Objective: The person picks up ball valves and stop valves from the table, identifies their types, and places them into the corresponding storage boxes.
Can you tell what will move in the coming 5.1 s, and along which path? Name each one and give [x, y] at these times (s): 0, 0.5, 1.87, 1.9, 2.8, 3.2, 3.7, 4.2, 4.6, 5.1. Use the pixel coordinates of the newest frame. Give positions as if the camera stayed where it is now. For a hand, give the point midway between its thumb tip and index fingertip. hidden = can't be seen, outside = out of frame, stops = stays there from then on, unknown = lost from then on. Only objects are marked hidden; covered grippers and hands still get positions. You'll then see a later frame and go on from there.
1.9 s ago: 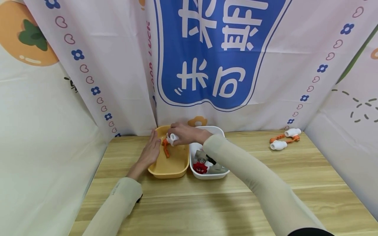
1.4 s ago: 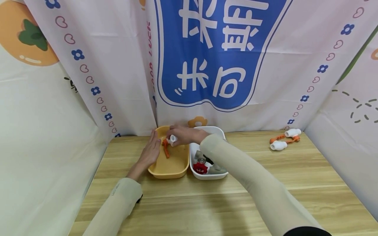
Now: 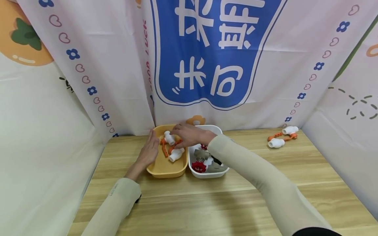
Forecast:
right hand: [167, 141] [171, 141] [191, 138] [191, 138] [206, 138] [212, 139] [225, 139] [237, 138] [249, 137] [259, 140]

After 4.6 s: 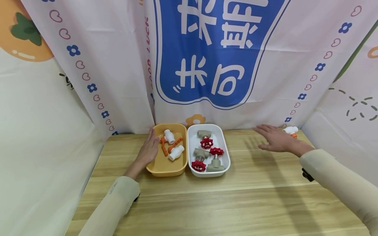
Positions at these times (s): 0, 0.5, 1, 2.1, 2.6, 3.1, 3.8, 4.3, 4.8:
white ball valve with orange handle: [276, 141] [276, 141] [276, 141] [272, 143] [272, 142] [270, 142] [270, 141] [268, 139] [263, 136]
right hand: [250, 137] [259, 140] [264, 142] [262, 143] [262, 143] [260, 144] [261, 145] [259, 142] [253, 138]

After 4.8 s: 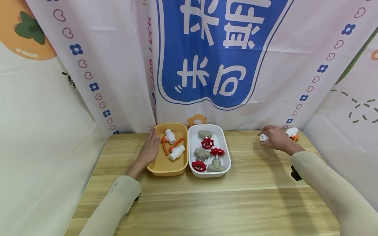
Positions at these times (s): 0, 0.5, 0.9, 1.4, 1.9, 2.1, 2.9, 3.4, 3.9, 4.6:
white ball valve with orange handle: [265, 137] [261, 135] [257, 133] [250, 133] [242, 132] [240, 132] [231, 131] [221, 132] [210, 132] [193, 132]
right hand: [254, 139] [250, 137] [246, 136] [239, 135] [232, 134] [229, 133] [219, 134] [210, 134] [199, 134] [182, 135]

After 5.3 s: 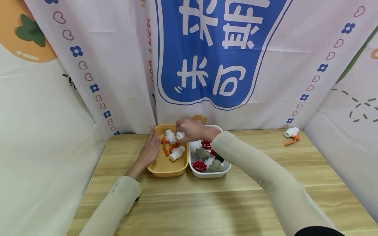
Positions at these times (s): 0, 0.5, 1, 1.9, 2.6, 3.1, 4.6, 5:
white ball valve with orange handle: [181, 136] [176, 137] [174, 140] stops
right hand: [172, 139] [166, 141] [165, 145] [170, 134] [183, 133] [194, 132] [225, 136] [230, 137]

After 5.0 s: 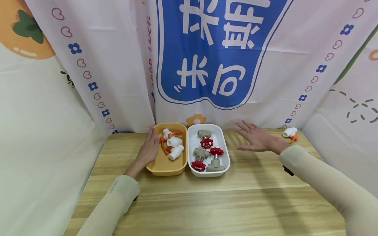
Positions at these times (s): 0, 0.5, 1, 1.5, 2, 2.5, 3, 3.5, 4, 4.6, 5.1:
white ball valve with orange handle: [290, 133] [290, 133] [290, 133] [290, 133] [290, 133] [286, 135] [287, 136] [286, 137] [285, 139] [283, 138] [282, 140]
right hand: [229, 137] [241, 137] [256, 137] [270, 137] [274, 138] [278, 137] [279, 138] [277, 138] [274, 141] [275, 141] [274, 145]

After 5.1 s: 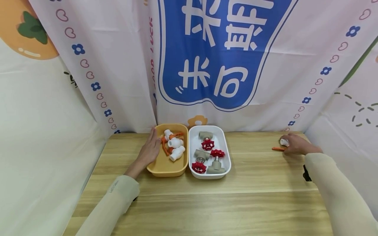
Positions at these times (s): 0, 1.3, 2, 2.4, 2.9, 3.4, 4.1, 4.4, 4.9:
white ball valve with orange handle: [284, 144] [283, 144] [278, 139] [272, 135] [263, 132] [253, 130] [242, 130] [239, 130] [232, 132]
right hand: [277, 147] [276, 149] [270, 143] [264, 140] [255, 135] [245, 135] [235, 135] [233, 136] [225, 137]

